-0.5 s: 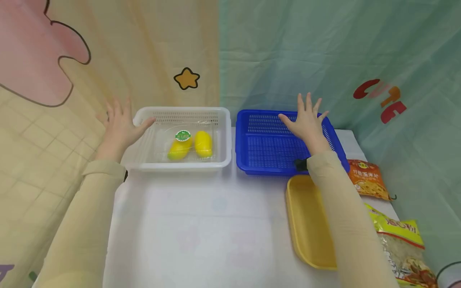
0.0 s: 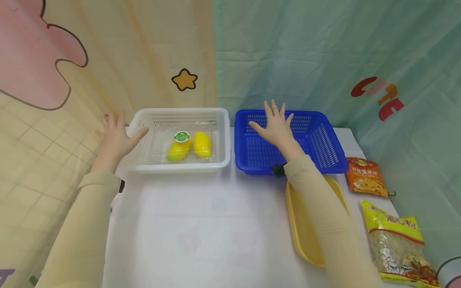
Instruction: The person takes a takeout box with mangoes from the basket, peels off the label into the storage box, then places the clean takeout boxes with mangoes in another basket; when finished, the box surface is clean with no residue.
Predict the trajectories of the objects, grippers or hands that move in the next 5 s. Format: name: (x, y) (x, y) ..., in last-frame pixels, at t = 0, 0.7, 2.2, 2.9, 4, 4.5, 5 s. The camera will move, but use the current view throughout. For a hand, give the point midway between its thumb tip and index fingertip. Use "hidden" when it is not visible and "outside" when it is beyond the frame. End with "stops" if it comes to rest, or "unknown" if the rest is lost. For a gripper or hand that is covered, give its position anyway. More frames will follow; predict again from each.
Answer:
clear takeout box with mangoes: (184, 143) (184, 143) (179, 131) (230, 218) (236, 209) stops
round green label sticker: (181, 137) (181, 137) (179, 122) (232, 206) (235, 202) stops
left hand: (131, 118) (122, 135) (121, 142) (121, 141) (123, 141) (191, 190) (201, 197)
right hand: (256, 111) (213, 127) (213, 127) (271, 209) stops

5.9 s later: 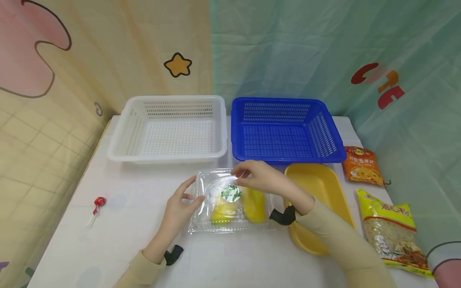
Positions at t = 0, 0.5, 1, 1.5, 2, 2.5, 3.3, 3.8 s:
round green label sticker: (231, 193) (231, 194) (231, 194) (231, 194) (272, 178) (299, 191) stops
right hand: (232, 181) (221, 194) (220, 196) (223, 193) (275, 174) (300, 186) (306, 181) (347, 139)

